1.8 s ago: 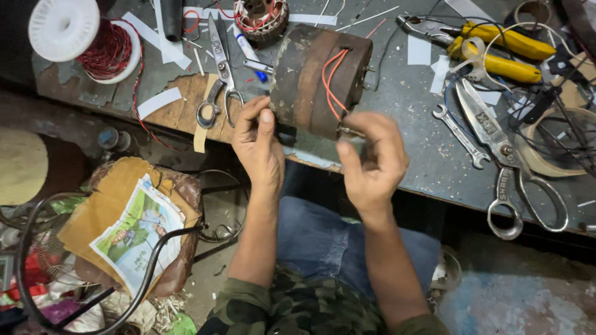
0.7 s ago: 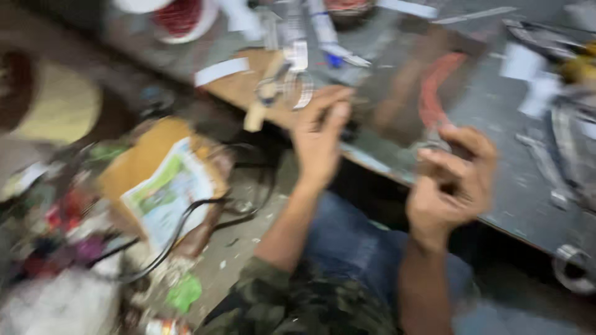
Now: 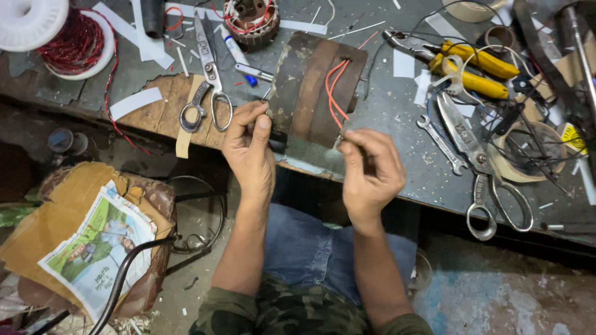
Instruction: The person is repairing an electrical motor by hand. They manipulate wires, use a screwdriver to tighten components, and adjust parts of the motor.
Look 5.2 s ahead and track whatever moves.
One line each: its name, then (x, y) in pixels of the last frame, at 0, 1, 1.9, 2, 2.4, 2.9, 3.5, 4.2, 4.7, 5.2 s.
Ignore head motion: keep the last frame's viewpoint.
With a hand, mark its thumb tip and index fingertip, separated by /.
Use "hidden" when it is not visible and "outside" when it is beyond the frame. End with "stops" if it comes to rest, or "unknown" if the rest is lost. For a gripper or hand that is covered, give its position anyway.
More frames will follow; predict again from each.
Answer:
left hand: (267, 118)/(263, 109) (260, 121)/(255, 110) (265, 112)/(262, 101) (266, 103)/(266, 98) (266, 94)/(269, 91) (274, 83)/(268, 97) (269, 82)/(263, 97) (262, 86)/(262, 91) (261, 104)/(266, 99) (270, 98)/(269, 99)
right hand: (345, 139)/(352, 132) (346, 156)/(362, 134) (352, 133)/(358, 124) (350, 132)/(357, 125) (349, 127)/(355, 120) (351, 125)/(357, 116) (349, 130)/(356, 121) (339, 132)/(353, 118) (347, 131)/(353, 123) (341, 131)/(352, 122)

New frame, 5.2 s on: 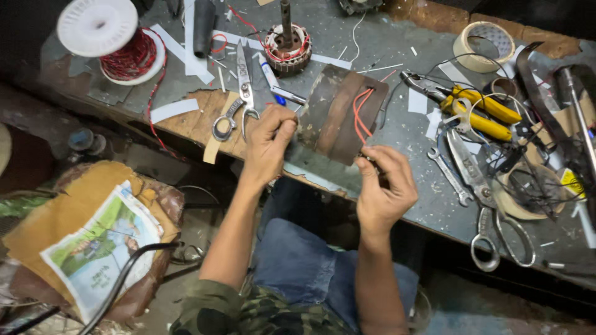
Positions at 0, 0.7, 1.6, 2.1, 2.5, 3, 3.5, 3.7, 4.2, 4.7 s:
left hand: (296, 121)/(294, 122) (298, 117)/(292, 126) (301, 119)/(297, 118) (300, 112)/(301, 111) (301, 115)/(301, 110) (299, 109)/(304, 111) (302, 114)/(301, 119) (299, 119)/(298, 118) (291, 115)/(288, 130) (290, 119)/(287, 123)
right hand: (358, 156)/(368, 149) (359, 155)/(370, 150) (367, 152)/(377, 146) (373, 149)/(380, 142) (379, 147)/(385, 141) (380, 148)/(387, 142) (374, 152)/(382, 146) (371, 153)/(379, 147) (355, 158)/(363, 151) (357, 158)/(364, 151)

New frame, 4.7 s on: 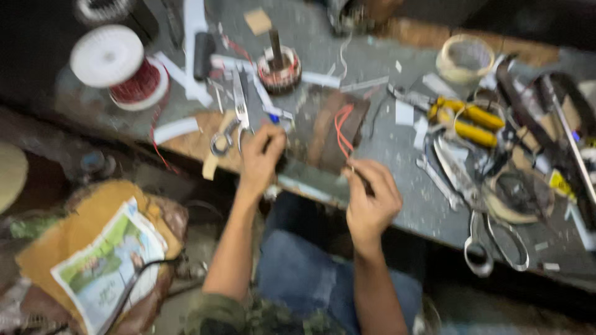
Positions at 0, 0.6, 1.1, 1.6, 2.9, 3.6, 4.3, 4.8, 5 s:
long thin metal bolt: hidden (282, 143) (283, 144) (283, 145) (286, 140) (287, 141) (285, 138) (283, 136) (274, 133)
left hand: (284, 134)/(282, 138) (272, 142)/(280, 138) (284, 139)/(281, 145) (278, 133)/(280, 148) (281, 136)/(282, 141) (278, 134)/(281, 143) (272, 130)/(282, 137) (255, 121)/(267, 132) (226, 116)/(244, 125)

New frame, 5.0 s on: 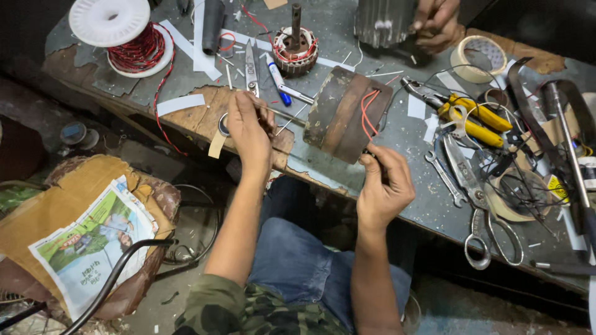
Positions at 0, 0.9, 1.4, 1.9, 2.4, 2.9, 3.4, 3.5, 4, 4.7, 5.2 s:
long thin metal bolt: (286, 115) (324, 185) (335, 195) (335, 196) (342, 196) (357, 198) (348, 194) (347, 195) (343, 199) stops
small metal nut: (366, 152) (388, 191) (384, 208) (380, 203) (379, 201) (391, 202) (378, 202) (375, 203) (377, 210) (378, 213) (381, 209)
left hand: (239, 93)/(256, 104) (269, 174)/(278, 168) (285, 188)/(292, 178) (287, 192)/(294, 182) (299, 191)/(304, 184) (315, 192)/(315, 186) (308, 179)/(311, 178) (306, 180)/(310, 179) (301, 180)/(305, 178) (299, 186)/(302, 187) (303, 191)/(306, 190)
right hand: (364, 153)/(372, 147) (388, 192)/(394, 187) (381, 210)/(390, 203) (377, 204)/(385, 198) (374, 200)/(380, 194) (391, 201)/(392, 198) (384, 198)/(382, 199) (384, 197)/(379, 200) (368, 208)/(379, 201) (369, 216)/(385, 202) (378, 211)/(395, 205)

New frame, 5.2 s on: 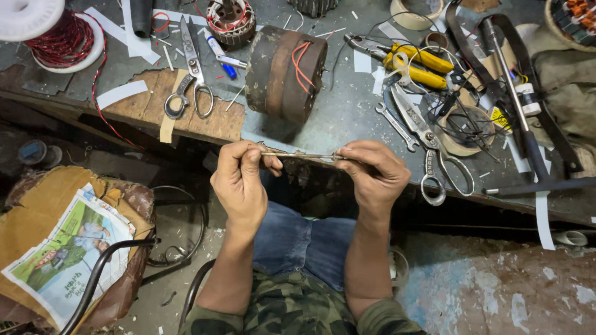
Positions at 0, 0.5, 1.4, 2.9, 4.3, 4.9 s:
long thin metal bolt: (300, 155) (302, 157) (283, 171) (297, 166) hidden hidden
small metal nut: (335, 157) (338, 161) (326, 177) (330, 172) hidden hidden
left hand: (255, 150)/(260, 149) (257, 149)/(259, 147) (235, 166)/(233, 164) (254, 157)/(259, 154) (300, 174)/(288, 145) (284, 162)/(280, 149)
right hand: (334, 160)/(347, 151) (350, 153)/(342, 157) (322, 176)/(331, 178) (341, 166)/(334, 173) (408, 172)/(398, 172) (496, 139)/(510, 134)

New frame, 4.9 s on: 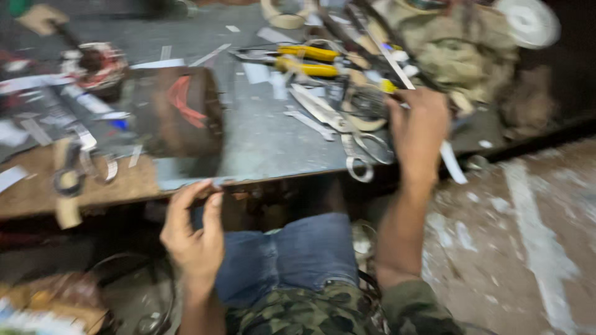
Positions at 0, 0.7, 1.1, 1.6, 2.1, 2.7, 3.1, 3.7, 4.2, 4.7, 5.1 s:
cylindrical electric motor with wires: (175, 112) (175, 112) (175, 152) (212, 119) (201, 137) (193, 132) (187, 138) (193, 133) (190, 124) (202, 116) (201, 115)
T-handle socket wrench: (391, 61) (391, 61) (391, 61) (391, 61) (391, 61) (391, 61) (391, 61) (395, 72) (399, 121) (354, 176) (353, 173)
left hand: (215, 191)/(204, 181) (215, 97)/(140, 47) (219, 174)/(104, 148) (244, 145)/(169, 135) (190, 174)/(127, 136) (176, 143)/(143, 119) (158, 168)/(122, 132) (172, 154)/(135, 124) (224, 204)/(140, 119) (243, 153)/(150, 116) (242, 150)/(151, 110)
right hand: (392, 102)/(401, 94) (266, 171)/(268, 163) (248, 162)/(254, 129) (225, 162)/(258, 84) (206, 186)/(245, 115) (209, 196)/(226, 121) (373, 217)/(363, 194) (426, 115)/(430, 89) (477, 227)/(487, 192) (472, 230)/(447, 235) (479, 234)/(460, 231)

